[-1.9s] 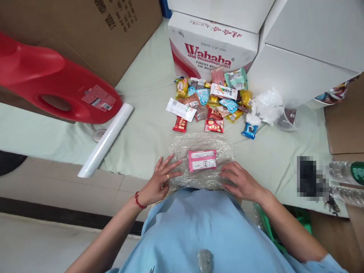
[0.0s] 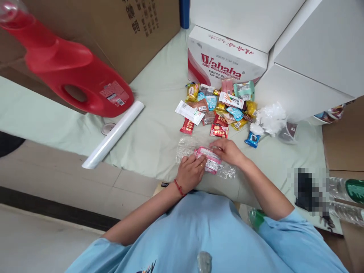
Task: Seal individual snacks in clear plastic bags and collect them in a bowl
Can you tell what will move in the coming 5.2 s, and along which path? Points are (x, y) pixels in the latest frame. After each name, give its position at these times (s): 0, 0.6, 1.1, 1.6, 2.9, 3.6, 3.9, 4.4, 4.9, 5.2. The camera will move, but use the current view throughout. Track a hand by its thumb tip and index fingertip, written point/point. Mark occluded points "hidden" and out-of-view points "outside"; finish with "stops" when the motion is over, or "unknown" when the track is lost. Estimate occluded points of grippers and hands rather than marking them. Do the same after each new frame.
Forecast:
pink snack packets: (209, 160) (205, 158) (203, 161) (206, 158) (201, 157) (209, 166) (275, 151) (287, 129) (294, 128) (294, 128)
clear plastic bag: (207, 159) (206, 159) (205, 160) (212, 161) (201, 157) (208, 166) (275, 151) (287, 129) (294, 128) (294, 128)
clear plastic bag: (257, 129) (257, 129) (257, 129) (257, 129) (257, 129) (257, 129) (257, 129) (257, 129) (257, 129) (250, 133)
left hand: (204, 167)/(210, 160) (199, 166)/(201, 166) (182, 144)/(177, 142) (204, 164)/(205, 164) (178, 176)/(185, 174) (212, 169)/(213, 156) (208, 160)/(206, 145) (191, 169)/(196, 163) (189, 169)/(194, 166) (195, 162)/(196, 159)
right hand: (212, 149)/(208, 148) (209, 171)/(198, 164) (208, 171)/(198, 168) (207, 171)/(199, 170) (187, 165)/(194, 152) (212, 176)/(209, 160) (284, 153)/(288, 143) (295, 119)/(292, 124) (269, 131)/(265, 127) (253, 138)/(252, 137)

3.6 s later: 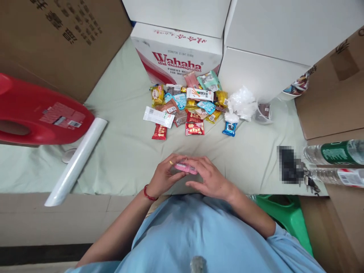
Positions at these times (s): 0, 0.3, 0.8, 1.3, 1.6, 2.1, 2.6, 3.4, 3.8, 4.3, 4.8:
pink snack packets: (185, 168) (249, 136) (262, 110) (265, 108) stops
clear plastic bag: (185, 168) (249, 136) (262, 110) (265, 108) stops
clear plastic bag: (231, 118) (231, 118) (231, 118) (231, 118) (223, 124) (197, 155) (192, 159) (205, 157) (208, 160) (207, 160) (198, 156)
clear plastic bag: hidden hidden hidden hidden (227, 122) (225, 145) (231, 117) stops
left hand: (188, 171)/(188, 157) (183, 162)/(179, 147) (172, 175)/(176, 167) (171, 176)/(175, 170) (172, 168)/(173, 164) (195, 154)/(193, 155) (189, 154)/(188, 159) (192, 163)/(191, 166) (200, 167)/(199, 155) (193, 159)/(193, 160) (184, 156)/(184, 158)
right hand: (188, 178)/(181, 162) (255, 137)/(257, 125) (267, 98)/(266, 104) (243, 117)/(238, 113) (227, 128)/(227, 127) (227, 146)/(229, 147) (199, 163)/(195, 161) (219, 152)/(221, 153) (219, 154)/(221, 155) (230, 152)/(229, 152) (212, 158)/(212, 159)

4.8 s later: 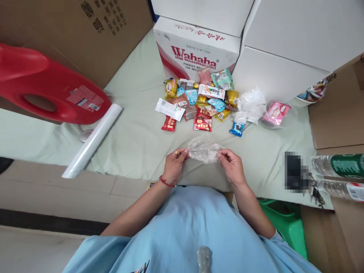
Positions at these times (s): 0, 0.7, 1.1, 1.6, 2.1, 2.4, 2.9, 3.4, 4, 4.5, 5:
clear plastic bag: (204, 151) (194, 150) (194, 156) (193, 156) (193, 148) (195, 147) (197, 157) (191, 161) (194, 162) (201, 160) (197, 162)
left hand: (189, 149)/(189, 152) (176, 142)/(176, 145) (177, 148)/(176, 150) (165, 145)/(162, 148) (175, 140)/(173, 143) (182, 147)/(179, 149) (173, 146)/(171, 152) (175, 162)/(177, 142) (165, 134)/(165, 139) (186, 159)/(189, 146) (184, 161)/(187, 148)
right hand: (217, 154)/(217, 156) (225, 172)/(219, 170) (223, 161)/(220, 156) (224, 155)/(223, 156) (203, 168)/(203, 166) (203, 159)/(205, 162) (221, 151)/(225, 153) (214, 158)/(210, 152) (221, 148)/(220, 152) (232, 147)/(232, 149) (201, 131)/(203, 123)

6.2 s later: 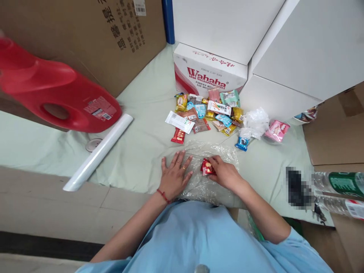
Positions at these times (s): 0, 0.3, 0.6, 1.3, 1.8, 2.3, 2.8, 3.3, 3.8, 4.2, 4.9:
clear plastic bag: (209, 176) (209, 176) (209, 176) (209, 176) (209, 176) (209, 176) (209, 176) (207, 173) (210, 167) (213, 167) (209, 164)
pair of red snack packets: (209, 167) (212, 170) (212, 170) (216, 175) (215, 184) (207, 162) (204, 168) (204, 169) (206, 172) (209, 169) (210, 167)
small red snack packet: (179, 136) (179, 136) (176, 140) (208, 166) (211, 167) (205, 167) (204, 169) (203, 171) (206, 174) (209, 171) (210, 168)
left hand: (191, 170)/(192, 157) (187, 170)/(190, 157) (188, 170)/(190, 158) (188, 170)/(190, 158) (188, 170)/(190, 158) (188, 170)/(190, 158) (184, 175)/(187, 162) (188, 198)/(193, 198) (202, 162)/(202, 163) (204, 159)/(203, 160) (206, 171)/(212, 165)
right hand: (209, 175)/(207, 159) (199, 149)/(194, 145) (175, 136)/(174, 137) (219, 177)/(218, 173) (216, 188)/(212, 176) (212, 168)/(209, 156) (205, 174)/(205, 160) (203, 178)/(203, 165) (208, 169)/(203, 169) (212, 167)/(206, 159) (213, 153)/(211, 154)

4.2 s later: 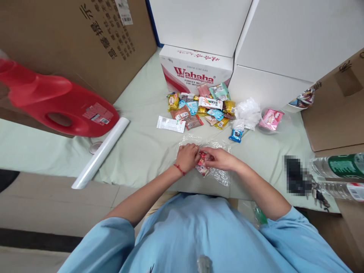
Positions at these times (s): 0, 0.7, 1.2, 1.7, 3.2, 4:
left hand: (197, 153)/(197, 155) (199, 164)/(206, 159) (200, 165)/(206, 160) (182, 152)/(180, 143) (202, 172)/(205, 161) (180, 175)/(183, 172)
right hand: (204, 160)/(198, 153) (206, 147)/(205, 148) (203, 149)/(200, 149) (203, 168)/(191, 163) (212, 163)/(213, 165) (206, 160)/(201, 158)

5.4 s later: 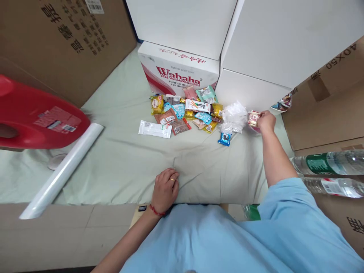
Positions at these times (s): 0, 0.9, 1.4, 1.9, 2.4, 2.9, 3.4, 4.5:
clear plastic bag: (227, 128) (225, 126) (225, 126) (200, 168) (194, 168) (207, 171) (203, 162) (192, 165)
left hand: (176, 179)/(181, 175) (173, 180)/(178, 177) (180, 175)/(183, 172) (194, 164)/(191, 167) (191, 162)/(187, 165) (186, 169)/(183, 169) (198, 164)/(194, 169) (155, 167)/(154, 169)

